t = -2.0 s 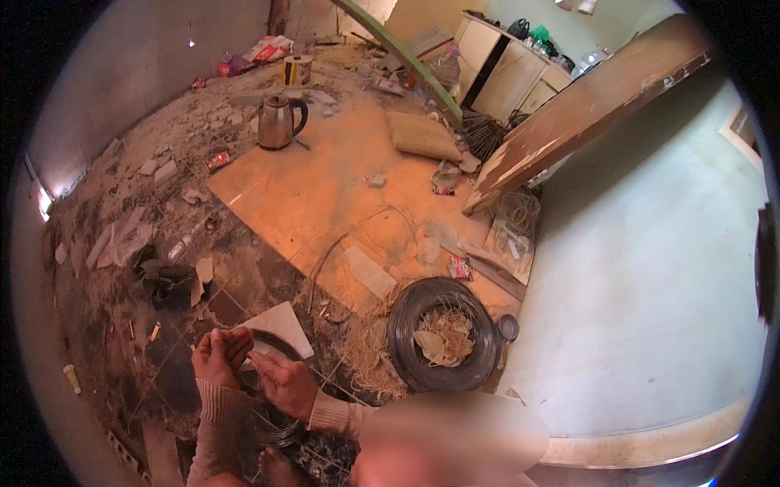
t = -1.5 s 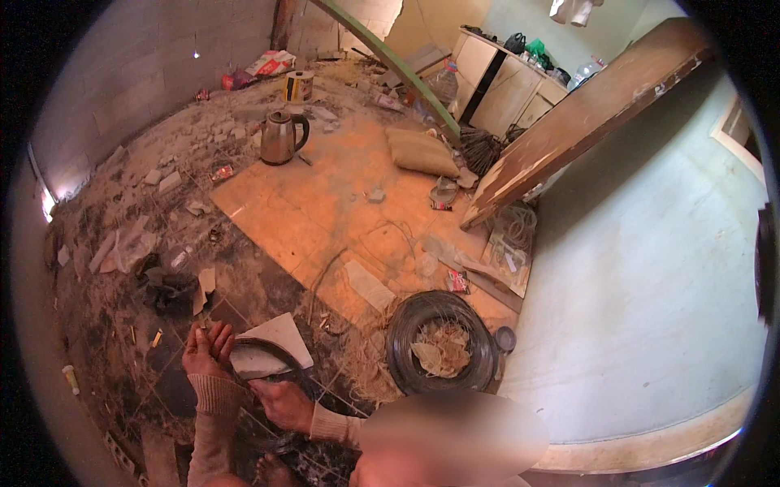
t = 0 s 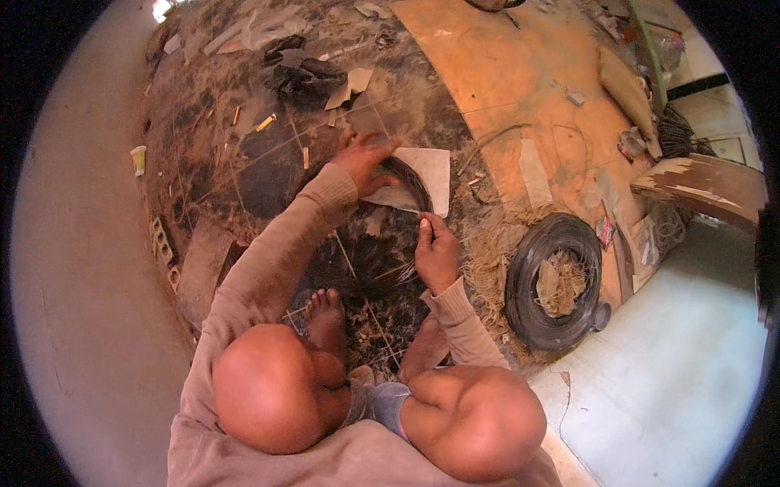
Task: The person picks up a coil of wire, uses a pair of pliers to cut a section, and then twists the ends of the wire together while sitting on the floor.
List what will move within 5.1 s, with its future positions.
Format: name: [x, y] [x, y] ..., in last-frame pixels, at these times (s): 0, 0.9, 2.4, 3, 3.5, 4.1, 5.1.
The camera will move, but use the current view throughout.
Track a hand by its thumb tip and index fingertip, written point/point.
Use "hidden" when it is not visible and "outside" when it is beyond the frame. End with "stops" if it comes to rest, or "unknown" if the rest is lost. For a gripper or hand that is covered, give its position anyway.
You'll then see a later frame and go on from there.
thin coil of dark wire: [372, 219] [379, 232] [420, 270] [438, 282] [446, 277] [420, 248] [431, 258]
left hand: [392, 183]/[394, 135] [380, 182]/[361, 178] [430, 231]/[438, 224] [455, 256]/[442, 250] [463, 267]/[460, 257] [437, 260]/[440, 252] [447, 273]/[451, 257]
right hand: [425, 221]/[423, 217] [398, 218]/[398, 219] [457, 234]/[465, 224] [490, 255]/[480, 234] [484, 257]/[499, 259] [498, 265]/[501, 253] [501, 263]/[484, 245]

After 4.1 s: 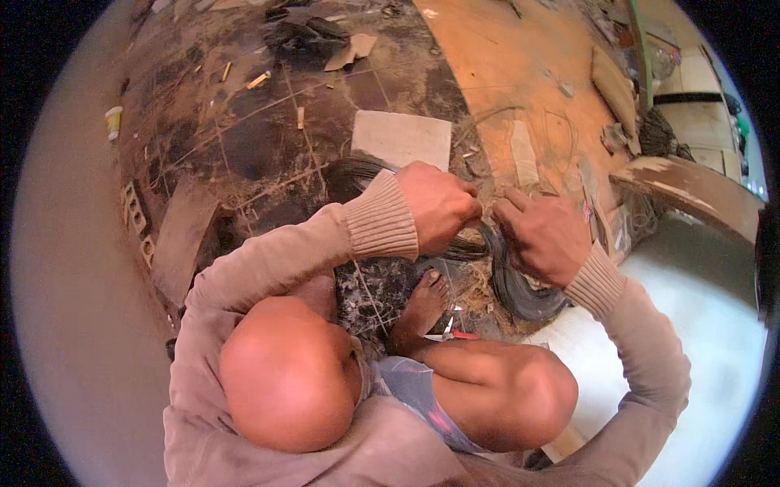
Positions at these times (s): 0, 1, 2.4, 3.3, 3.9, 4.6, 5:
thin coil of dark wire: [420, 213] [426, 224] [436, 237] [438, 250] [438, 234] stops
left hand: [448, 224]/[449, 216] [455, 237]/[459, 222] [462, 239]/[462, 228] [456, 250]/[457, 239] [458, 241]/[465, 222] [467, 231]/[457, 220] [457, 235]/[453, 219]
right hand: [507, 230]/[510, 219] [509, 229]/[495, 211] [512, 249]/[504, 229] [464, 226]/[473, 245] [458, 221]/[453, 223] [482, 225]/[497, 234] [498, 236]/[497, 222]

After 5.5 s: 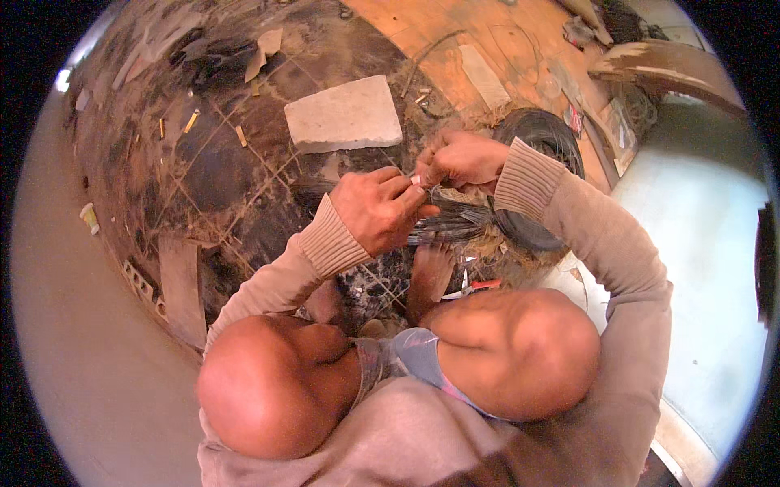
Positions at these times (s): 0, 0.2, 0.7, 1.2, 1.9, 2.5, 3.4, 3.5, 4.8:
thin coil of dark wire: [402, 209] [410, 205] [324, 55] [339, 128] stops
red-handled cutting pliers: [469, 287] [469, 287] [469, 287] [487, 287] [472, 254] [397, 187] stops
left hand: [428, 213]/[412, 199] [435, 208]/[420, 196] [233, 102]/[232, 78] [384, 170]/[380, 150] [378, 161]/[377, 153] [374, 159]/[369, 153] [381, 162]/[375, 158] stops
right hand: [416, 181]/[429, 183] [431, 176]/[447, 178] [469, 275]/[472, 260] [480, 386]/[458, 371] [478, 282]/[449, 259] [386, 196]/[384, 199] [379, 197]/[377, 202] [379, 197]/[377, 202] [381, 211]/[384, 217]

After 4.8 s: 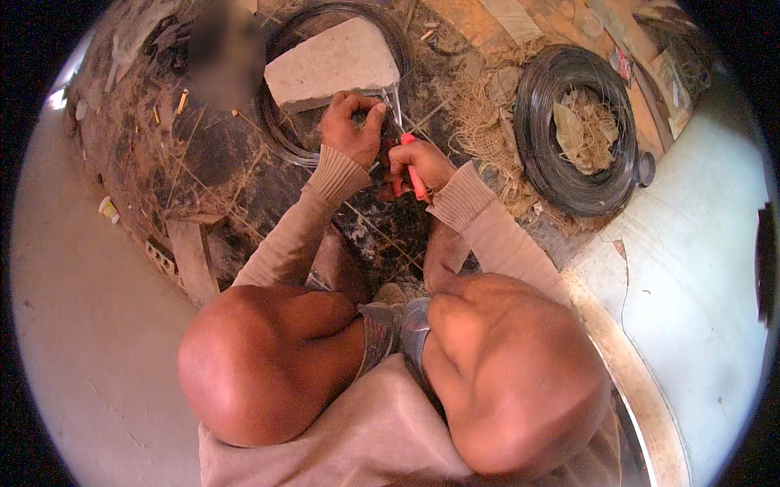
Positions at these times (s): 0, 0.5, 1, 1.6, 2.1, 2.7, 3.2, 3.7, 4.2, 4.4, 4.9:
thin coil of dark wire: [333, 83] [335, 84] [335, 78] [336, 80] [336, 81] [335, 84] [335, 84] [333, 83] [315, 74] [259, 31] [163, 65]
red-handled cutting pliers: [403, 144] [414, 135] [480, 166] [446, 155] [436, 152] [438, 145] [435, 145] [445, 164] [410, 175] [400, 181] [400, 181]
left hand: [380, 109]/[373, 109] [375, 107]/[366, 108] [393, 173]/[388, 168] [390, 108]/[397, 126] [385, 102]/[395, 126] [396, 103]/[398, 129] [394, 104]/[398, 128] [387, 106]/[396, 123] [373, 107]/[361, 88] [211, 51]/[204, 42] unknown
right hand: [390, 166]/[394, 173] [401, 156]/[396, 160] [469, 185]/[450, 157] [436, 174]/[436, 174] [428, 170]/[432, 176] [442, 169]/[450, 179] [440, 172]/[459, 173] [441, 183]/[445, 171] [412, 169]/[452, 131] [393, 118]/[428, 73] [313, 49]/outside

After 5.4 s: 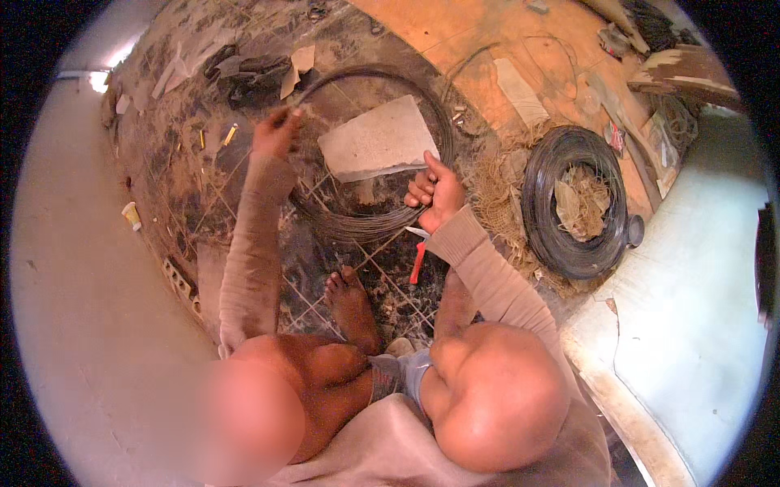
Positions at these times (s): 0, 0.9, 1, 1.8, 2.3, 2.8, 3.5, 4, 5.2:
thin coil of dark wire: [369, 152] [351, 138] [350, 133] [373, 160] [377, 165] [375, 178] [395, 237] [396, 264] [373, 170]
left hand: [293, 111]/[293, 112] [361, 186]/[347, 178] [346, 166]/[328, 164] [284, 209]/[313, 216] [305, 185]/[324, 192] [296, 186]/[305, 220] [330, 256]/[332, 290] [334, 281]/[325, 317] [304, 168]/[319, 184]
right hand: [430, 148]/[433, 173] [394, 166]/[389, 135] [387, 153]/[385, 130] [408, 216]/[418, 195] [406, 214]/[399, 191] [406, 239]/[408, 235] [408, 327]/[433, 307] [408, 357]/[433, 339] [363, 244]/[393, 231]

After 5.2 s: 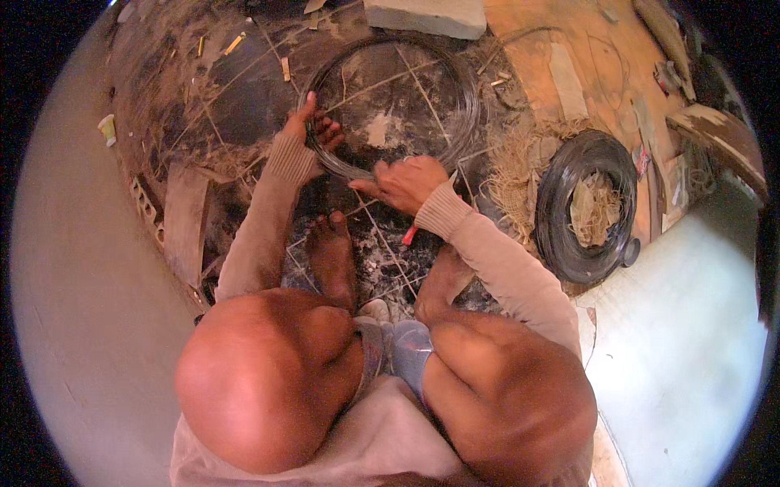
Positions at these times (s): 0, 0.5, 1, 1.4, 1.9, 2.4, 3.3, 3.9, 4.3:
thin coil of dark wire: [390, 110] [374, 106] [369, 111] [366, 110] [365, 109] [371, 115] [382, 117] [387, 116] [397, 116]
left hand: [309, 92]/[322, 113] [291, 117]/[301, 137] [279, 115]/[285, 137] [277, 113]/[285, 133] [276, 110]/[283, 130] [282, 110]/[286, 132] [300, 100]/[304, 115] [308, 91]/[310, 107] [409, 214]/[401, 164]
right hand: [361, 190]/[396, 181] [380, 182]/[393, 165] [434, 190]/[431, 168] [440, 189]/[428, 169] [451, 181]/[450, 165] [455, 193]/[446, 175] [424, 185]/[425, 169] [404, 199]/[434, 176] [425, 192]/[454, 165]

